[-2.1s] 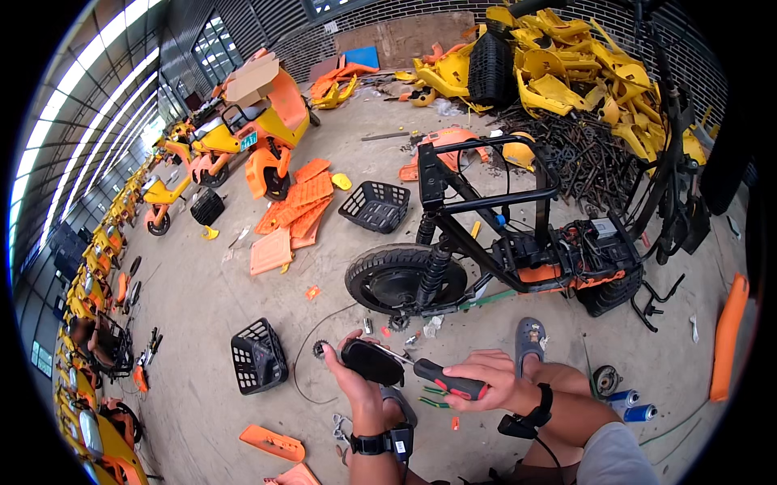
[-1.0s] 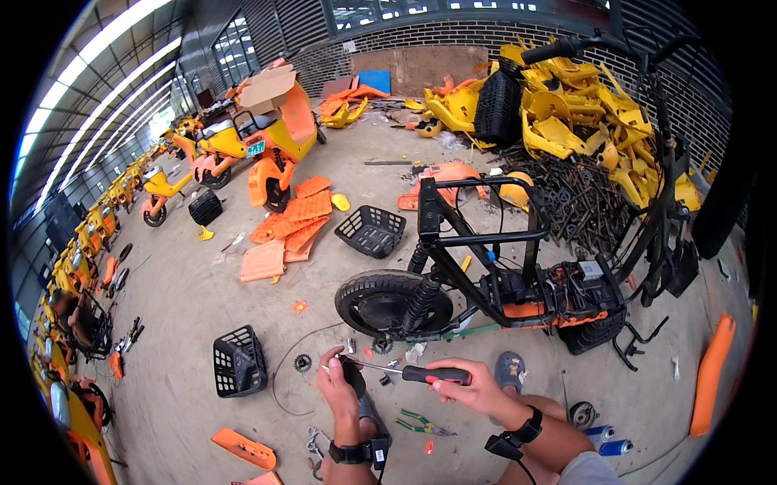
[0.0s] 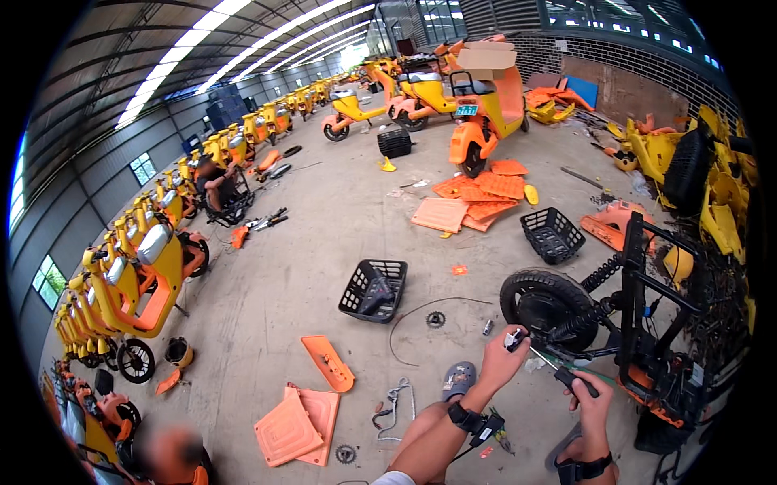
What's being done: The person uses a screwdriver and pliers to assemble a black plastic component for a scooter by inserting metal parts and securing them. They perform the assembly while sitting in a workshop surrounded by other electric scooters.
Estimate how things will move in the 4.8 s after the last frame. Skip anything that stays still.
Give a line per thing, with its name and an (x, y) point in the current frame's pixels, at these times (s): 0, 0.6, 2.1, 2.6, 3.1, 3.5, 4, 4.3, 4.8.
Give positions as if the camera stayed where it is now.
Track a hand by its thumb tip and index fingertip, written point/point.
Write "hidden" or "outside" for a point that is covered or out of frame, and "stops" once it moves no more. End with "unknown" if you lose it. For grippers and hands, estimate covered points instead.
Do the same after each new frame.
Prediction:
black and red screwdriver: (562, 373) (565, 375) (566, 380) (552, 378) (551, 381) (555, 379) (555, 382) (547, 383) (545, 385)
black oval plastic component with cable: (515, 341) (518, 343) (516, 346) (504, 344) (503, 355) (505, 348) (506, 350) (495, 348) (496, 351)
left hand: (528, 340)/(524, 333) (531, 343)/(526, 337) (532, 348)/(529, 343) (521, 340)/(517, 339) (520, 350)/(518, 343) (522, 345)/(518, 340) (523, 348)/(520, 342) (513, 348)/(509, 344) (515, 350)/(511, 345)
right hand: (575, 382)/(574, 375) (584, 379)/(578, 376) (579, 385)/(579, 380) (565, 386)/(567, 379) (570, 382)/(565, 385) (563, 393)/(569, 379) (562, 394)/(563, 385) (551, 396)/(560, 382) (548, 396)/(550, 385)

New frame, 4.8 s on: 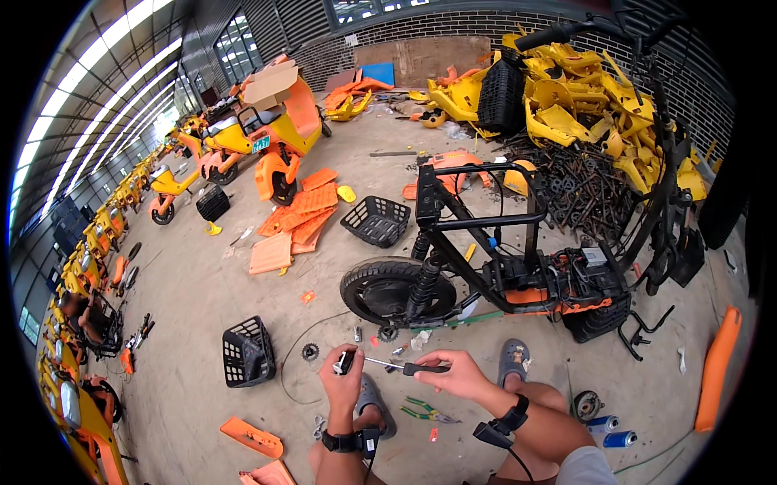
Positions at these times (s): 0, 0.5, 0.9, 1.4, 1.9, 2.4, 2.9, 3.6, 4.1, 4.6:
black and red screwdriver: (409, 369) (422, 366) (409, 370) (408, 368) (429, 360) (426, 358) (417, 364) (432, 359) (418, 364) (435, 366)
black oval plastic component with cable: (345, 363) (361, 358) (346, 360) (348, 360) (373, 344) (360, 346) (360, 351) (368, 345) (358, 353) (372, 352)
left hand: (361, 352)/(355, 350) (374, 348)/(370, 347) (362, 350)/(355, 349) (361, 352)/(358, 347) (384, 341)/(378, 336) (372, 340)/(368, 335) (371, 343)/(367, 338) (381, 338)/(377, 334) (371, 346)/(368, 342) (387, 344)/(381, 337)
right hand: (418, 377)/(416, 365) (428, 373)/(428, 363) (417, 374)/(415, 368) (416, 377)/(416, 366) (438, 369)/(440, 354) (436, 368)/(439, 351) (430, 375)/(431, 358) (442, 369)/(445, 354) (429, 374)/(432, 358) (444, 368)/(441, 363)

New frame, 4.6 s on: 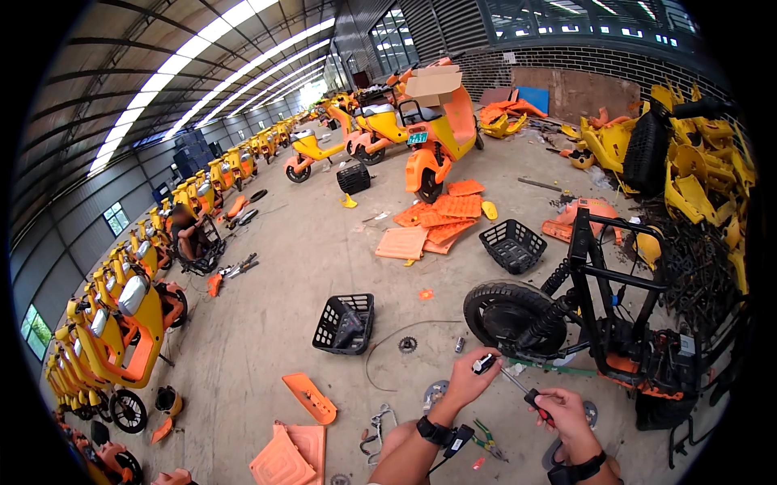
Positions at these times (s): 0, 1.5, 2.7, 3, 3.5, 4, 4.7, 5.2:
black and red screwdriver: (531, 396) (524, 389) (512, 399) (513, 395) (500, 389) (498, 398) (514, 392) (506, 396)
black oval plastic component with cable: (484, 364) (467, 369) (470, 368) (470, 368) (451, 370) (454, 370) (469, 369) (460, 372)
left hand: (500, 361)/(498, 353) (447, 342)/(469, 340) (470, 350)/(478, 352) (468, 347)/(477, 349) (450, 348)/(459, 351) (455, 354)/(462, 358) (470, 349)/(477, 355) (462, 356)/(468, 359)
right hand: (538, 400)/(536, 396) (529, 402)/(537, 387) (522, 399)/(510, 404) (520, 399)/(513, 399) (504, 401)/(510, 389) (510, 395)/(496, 402) (517, 405)/(521, 387) (513, 404)/(505, 397)

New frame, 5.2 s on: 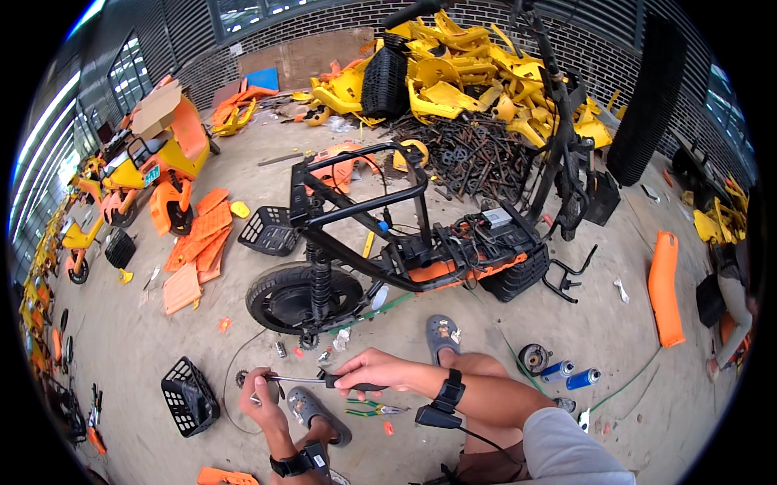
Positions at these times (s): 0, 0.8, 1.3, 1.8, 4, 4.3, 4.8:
black and red screwdriver: (329, 381) (322, 378) (337, 376) (340, 378) (330, 386) (342, 380) (351, 369)
black oval plastic component with cable: (270, 389) (267, 387) (279, 380) (277, 380) (274, 387) (283, 383) (293, 374)
left hand: (257, 377)/(268, 372) (250, 370)/(266, 368) (264, 364)/(276, 361) (260, 367)/(274, 365) (242, 373)/(276, 360) (252, 367)/(286, 357) (272, 357)/(299, 355)
right hand: (340, 385)/(332, 381) (336, 388)/(326, 370) (347, 379)/(340, 377) (345, 390)/(342, 379) (339, 390)/(332, 383) (350, 384)/(343, 377) (362, 378)/(356, 364)

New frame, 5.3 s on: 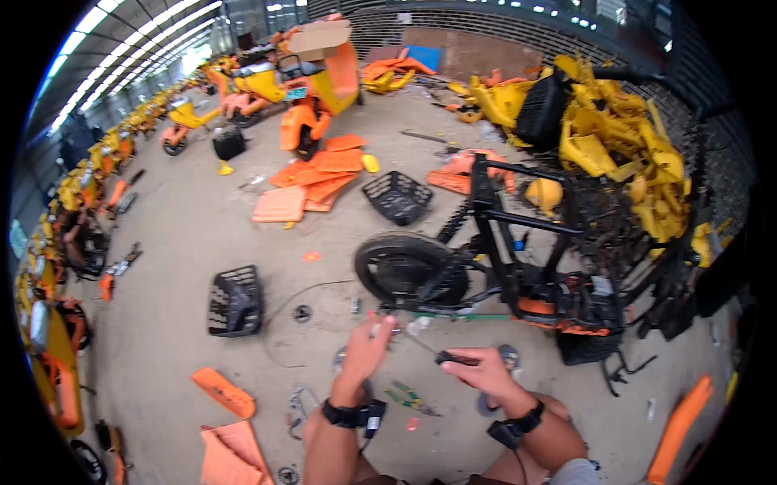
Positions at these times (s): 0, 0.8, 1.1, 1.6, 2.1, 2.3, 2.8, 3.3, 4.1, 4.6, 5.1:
black and red screwdriver: (441, 356) (456, 346) (451, 341) (427, 341) (437, 338) (453, 338) (461, 341) (425, 363) (460, 350) (455, 350) (443, 353)
black oval plastic component with cable: (380, 330) (393, 325) (389, 321) (360, 327) (369, 328) (386, 330) (380, 333) (353, 341) (384, 329) (378, 331) (371, 334)
left hand: (387, 320)/(393, 327) (408, 318)/(407, 323) (405, 314)/(402, 317) (373, 316)/(375, 324) (380, 313)/(385, 319) (386, 309)/(397, 312) (341, 297)/(380, 308) (311, 306)/(346, 318) (350, 290)/(385, 307) (343, 292)/(377, 308) (336, 296)/(369, 311)
right hand: (448, 364)/(444, 356) (489, 332)/(475, 332) (483, 336)/(473, 335) (453, 338)/(453, 325) (465, 337)/(467, 322) (479, 336)/(480, 323) (490, 337)/(490, 335) (454, 356)/(457, 350) (491, 342)/(493, 341) (485, 344)/(488, 342) (476, 344)/(479, 342)

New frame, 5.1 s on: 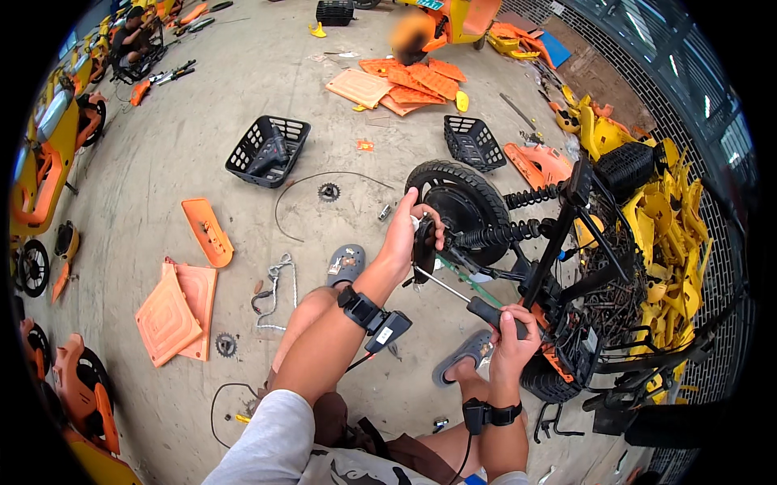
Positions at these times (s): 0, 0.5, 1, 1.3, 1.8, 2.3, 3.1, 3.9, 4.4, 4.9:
black and red screwdriver: (472, 304) (483, 312) (473, 313) (476, 307) (475, 301) (475, 346) (471, 350) (508, 297) (492, 292) (497, 294)
black oval plastic component with cable: (424, 246) (438, 255) (428, 257) (426, 259) (414, 258) (436, 262) (474, 271) (441, 238) (424, 222) (429, 226)
left hand: (414, 189)/(437, 223) (430, 198)/(451, 233) (413, 205)/(437, 237) (404, 206)/(430, 235) (398, 207)/(419, 232) (403, 200)/(439, 233) (478, 260)/(475, 271) (449, 246)/(451, 244) (435, 235)/(436, 230) (442, 241)/(441, 235)
right hand: (506, 315)/(509, 314) (512, 321)/(516, 322) (498, 324)/(505, 325) (506, 308)/(504, 314) (496, 306)/(507, 305) (508, 319)/(515, 302) (494, 300)/(476, 299) (548, 309)/(534, 304) (538, 312)/(532, 306) (529, 320)/(533, 313)

